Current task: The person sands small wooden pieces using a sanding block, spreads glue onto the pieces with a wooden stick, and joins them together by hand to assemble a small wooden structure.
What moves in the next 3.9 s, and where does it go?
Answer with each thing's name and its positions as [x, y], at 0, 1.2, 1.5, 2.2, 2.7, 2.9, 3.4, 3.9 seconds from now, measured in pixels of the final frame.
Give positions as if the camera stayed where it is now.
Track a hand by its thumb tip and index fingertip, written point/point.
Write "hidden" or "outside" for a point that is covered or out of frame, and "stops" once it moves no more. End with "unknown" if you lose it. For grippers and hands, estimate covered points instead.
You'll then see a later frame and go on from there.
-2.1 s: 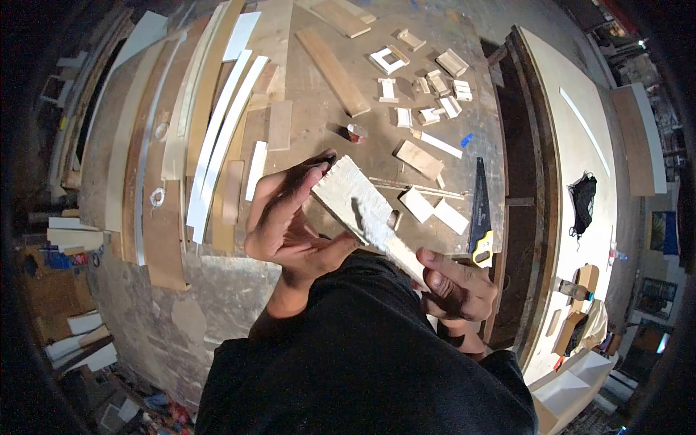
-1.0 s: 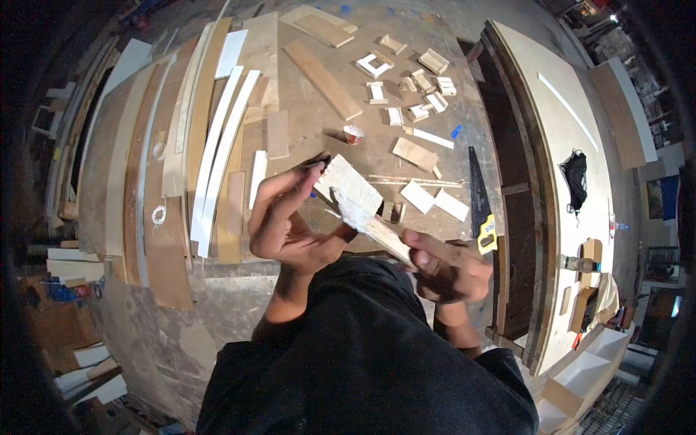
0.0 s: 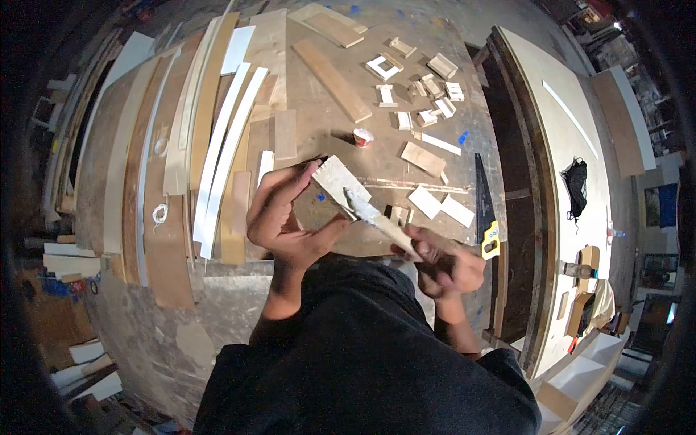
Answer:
small square plywood piece: [340, 186] [321, 121] [320, 115] [312, 111] [295, 147] [294, 164] [321, 187] [359, 191]
wooden glue stick: [388, 228] [366, 175] [366, 161] [392, 133] [370, 127] [365, 129] stops
left hand: [350, 207]/[310, 162] [331, 143]/[298, 103] [327, 133]/[301, 98] [322, 133]/[292, 98] [304, 167]/[281, 130] [305, 182]/[282, 145] [329, 207]/[311, 169] [364, 210]/[351, 168]
right hand: [412, 239]/[417, 232] [387, 184]/[390, 180] [379, 177]/[388, 173] [406, 135]/[407, 131] [378, 123]/[379, 124] [367, 124]/[371, 124] [388, 189]/[401, 162] [399, 216]/[404, 200]

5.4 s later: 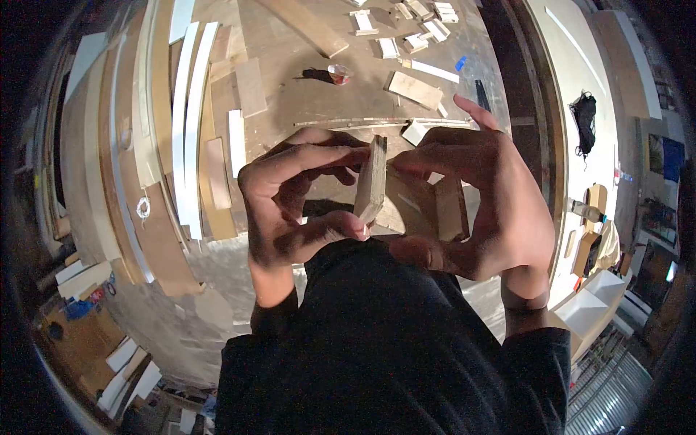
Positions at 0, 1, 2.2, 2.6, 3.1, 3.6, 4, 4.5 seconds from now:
small square plywood piece: [372, 181] [379, 156] [375, 113] [381, 114] [374, 119] [381, 107] [378, 96] [375, 59]
small plywood assembly: [413, 204] [421, 179] [423, 127] [423, 133] [419, 141] [404, 141] [393, 125] [391, 97]
left hand: [372, 244]/[354, 146] [374, 219]/[367, 140] [358, 172]/[349, 85] [362, 173]/[356, 93] [343, 129]/[345, 78] [392, 182]/[341, 107] [375, 153]/[337, 93] [421, 197]/[344, 54]
right hand: [418, 248]/[419, 162] [412, 232]/[420, 134] [408, 193]/[418, 97] [406, 199]/[416, 101] [399, 203]/[417, 106] [384, 189]/[427, 101] [373, 175]/[420, 93] [372, 129]/[385, 97]

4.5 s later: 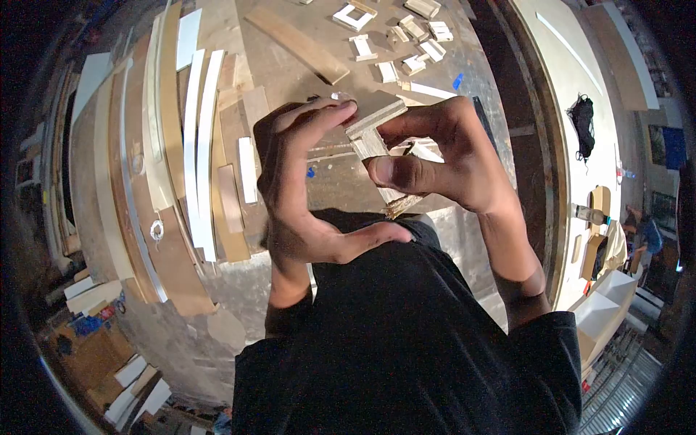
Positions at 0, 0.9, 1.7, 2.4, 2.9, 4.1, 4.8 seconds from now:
small square plywood piece: [373, 113] [365, 117] [361, 119] [348, 127] [317, 109] [351, 127] [364, 131]
small plywood assembly: [384, 165] [377, 168] [375, 169] [369, 172] [300, 155] [340, 178] [357, 181]
left hand: [415, 226]/[348, 113] [383, 182]/[339, 112] [382, 189]/[342, 114] [382, 196]/[321, 119] [250, 215]/[280, 124] [298, 243]/[308, 138] [341, 260]/[324, 145]
right hand: [373, 175]/[384, 142] [368, 191]/[383, 114] [365, 179]/[398, 159] [360, 175]/[394, 167] [421, 128]/[393, 157] [371, 183]/[370, 189] [390, 183]/[382, 185]

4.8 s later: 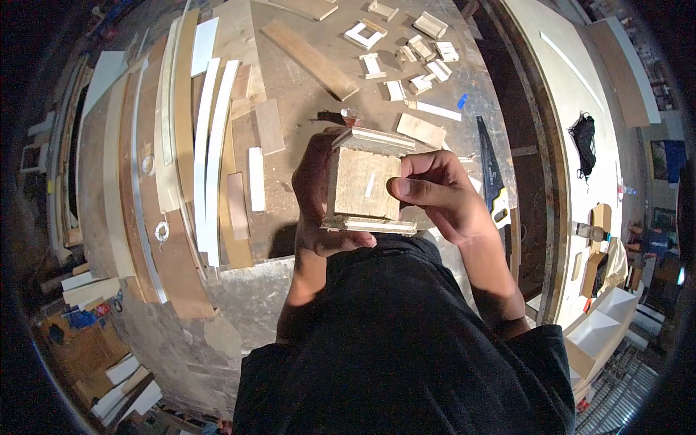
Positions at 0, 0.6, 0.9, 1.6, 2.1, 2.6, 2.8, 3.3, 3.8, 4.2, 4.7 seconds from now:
small square plywood piece: [374, 141] [379, 142] [377, 145] [394, 148] [419, 166] [403, 171] [398, 170] [401, 170] [389, 167] [392, 166] [401, 176]
small plywood assembly: [367, 186] [372, 189] [368, 192] [382, 194] [387, 217] [386, 216] [386, 214] [391, 215] [381, 208] [384, 189] [397, 194]
left hand: [349, 256]/[337, 153] [378, 248]/[349, 144] [385, 247]/[352, 143] [405, 239]/[367, 145] [413, 270]/[387, 155] [354, 182]/[356, 160] [362, 182]/[359, 161] [361, 188]/[364, 174] [348, 181]/[356, 167] [310, 231]/[313, 207] [403, 381]/[398, 361]
right hand: [396, 187]/[388, 190] [402, 185]/[393, 193] [398, 189]/[389, 194] [419, 187]/[407, 179] [441, 207]/[407, 174] [428, 202]/[415, 180] [426, 202]/[415, 190] [429, 201]/[420, 193] [413, 199]/[410, 193] [406, 188]/[405, 190] [411, 196]/[409, 199]

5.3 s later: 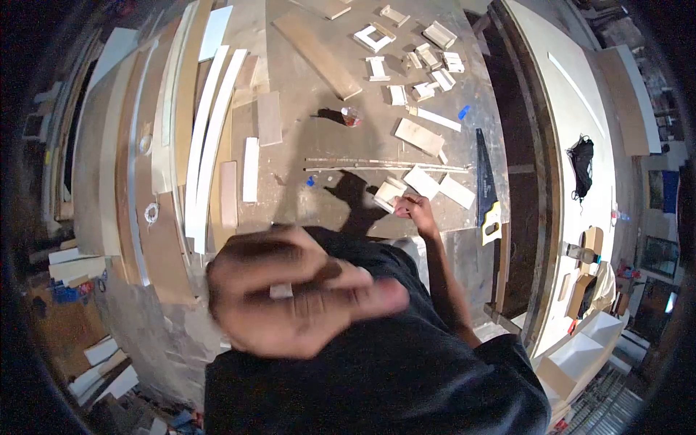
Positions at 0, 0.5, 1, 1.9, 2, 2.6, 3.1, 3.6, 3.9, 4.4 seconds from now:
pale rectangular plywood panel: [422, 183] [422, 183] [422, 183] [433, 183] [400, 194] [362, 181] [376, 188] [382, 190] stops
left hand: [353, 295]/[359, 290] [321, 225]/[322, 230] [331, 229]/[330, 227] [371, 170]/[373, 181] [380, 167]/[383, 181] [359, 190]/[357, 181] [368, 201]/[367, 188] [377, 204]/[377, 187] stops
right hand: [401, 200]/[397, 202] [395, 200]/[397, 206] [428, 200]/[428, 199] [442, 193]/[439, 168] [414, 198]/[403, 172] [418, 205]/[416, 204] [399, 200]/[402, 198] stops

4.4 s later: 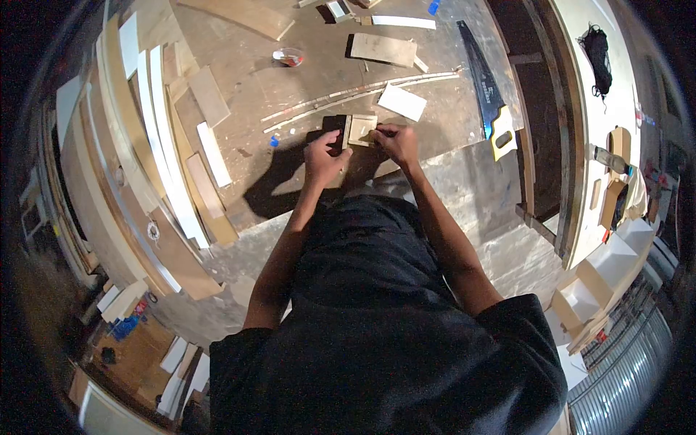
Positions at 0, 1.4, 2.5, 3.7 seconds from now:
pale rectangular plywood panel: [346, 134] [308, 152] [525, 120] [517, 103]
hand saw with yellow handle: [489, 92] [489, 92] [491, 96] [541, 83]
left hand: [350, 150]/[339, 131] [287, 157]/[288, 154] [530, 128]/[527, 121] [519, 92]/[524, 95]
right hand: [374, 133]/[380, 129] [364, 131]/[368, 127] [509, 138]/[508, 140] [544, 103]/[542, 107]

